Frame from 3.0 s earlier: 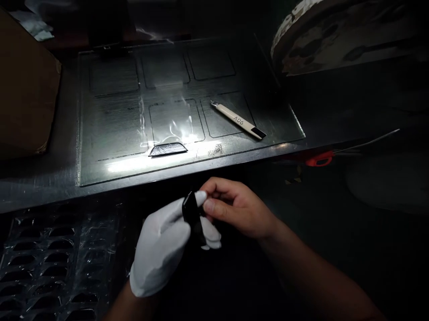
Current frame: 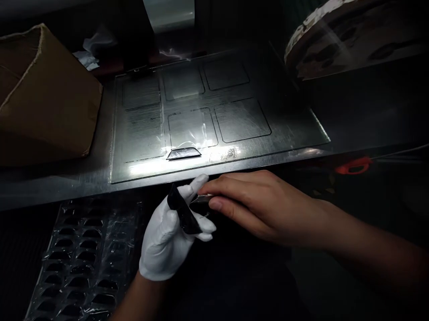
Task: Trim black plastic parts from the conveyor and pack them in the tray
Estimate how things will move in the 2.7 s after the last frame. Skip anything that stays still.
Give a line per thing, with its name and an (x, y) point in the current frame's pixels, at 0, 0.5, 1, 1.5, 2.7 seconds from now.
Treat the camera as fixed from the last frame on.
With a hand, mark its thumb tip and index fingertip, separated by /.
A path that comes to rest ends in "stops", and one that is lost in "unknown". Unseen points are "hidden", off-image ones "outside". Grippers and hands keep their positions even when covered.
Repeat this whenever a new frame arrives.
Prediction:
black plastic part: (183, 210) (189, 218) (184, 219) (179, 221) (191, 213)
utility knife: (209, 197) (205, 207) (203, 224) (197, 213) (200, 186)
left hand: (176, 206)/(191, 188) (182, 212)/(204, 196) (173, 213)/(193, 198) (170, 216)/(192, 198) (188, 208)/(199, 198)
right hand: (212, 203)/(196, 197) (214, 212)/(199, 203) (212, 227)/(192, 217) (205, 219)/(191, 208) (213, 190)/(197, 180)

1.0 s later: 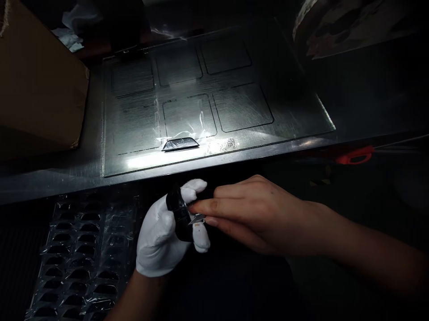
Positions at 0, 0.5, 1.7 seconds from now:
black plastic part: (181, 214) (176, 216) (189, 207)
utility knife: (202, 218) (195, 207) (199, 178)
left hand: (170, 208)/(191, 191) (166, 211)/(190, 191) (186, 202)/(198, 191)
right hand: (211, 222)/(191, 211) (205, 214)/(189, 202) (213, 182)/(195, 172)

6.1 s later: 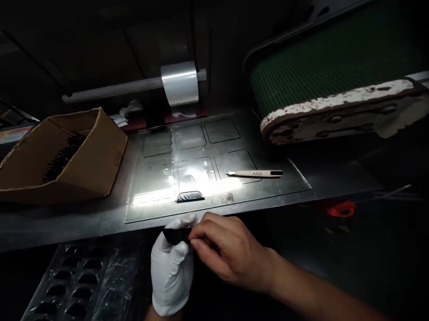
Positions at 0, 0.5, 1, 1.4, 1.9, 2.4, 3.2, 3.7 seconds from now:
black plastic part: (176, 235) (186, 178) stops
black plastic part: (190, 196) (190, 196) (190, 196) (190, 196) (190, 196) (181, 210) outside outside
left hand: (182, 240)/(181, 221) (165, 226)/(174, 215) unknown
right hand: (195, 247)/(190, 243) (192, 177)/(197, 177) (250, 174)/(247, 169) (192, 184)/(192, 181) (260, 176)/(252, 173) (271, 183)/(262, 173) (149, 315)/(154, 314) (167, 284)/(170, 284)

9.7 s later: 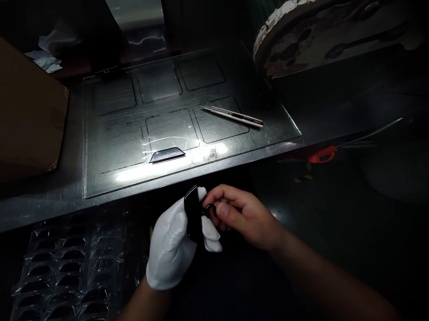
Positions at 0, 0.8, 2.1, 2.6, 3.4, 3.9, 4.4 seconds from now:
black plastic part: (193, 214) (177, 219) hidden (147, 233) (182, 218) (171, 233) (169, 233)
utility knife: (233, 117) (233, 117) (233, 117) (227, 113) (208, 195) (193, 211) (194, 219)
small black plastic sprue: (210, 210) (193, 212) hidden hidden hidden hidden hidden
left hand: (180, 206)/(202, 190) (170, 215)/(186, 197) unknown
right hand: (212, 209)/(205, 207) (200, 219)/(187, 204) outside (243, 110)/(238, 95) (220, 198)/(203, 196) (196, 221)/(182, 212) (200, 226)/(185, 218)

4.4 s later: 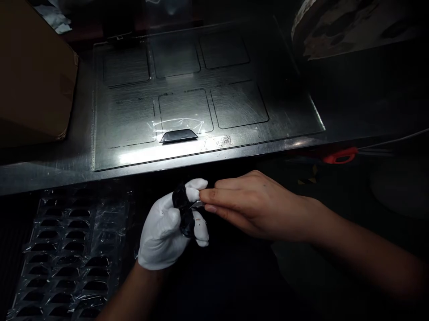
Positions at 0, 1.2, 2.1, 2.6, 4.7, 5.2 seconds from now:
black plastic part: (184, 210) (184, 205) (174, 196) (163, 196) (276, 150) (200, 187)
utility knife: (200, 204) (197, 183) (206, 187) (198, 195) (280, 116) (280, 116)
left hand: (177, 206)/(203, 192) (185, 199)/(197, 188) (171, 193)/(181, 179) (155, 191)/(163, 178) (246, 139)/(275, 133) (201, 185)/(203, 185)
right hand: (211, 210)/(195, 201) (205, 184)/(187, 170) (213, 191)/(199, 183) (202, 198)/(202, 194) unknown

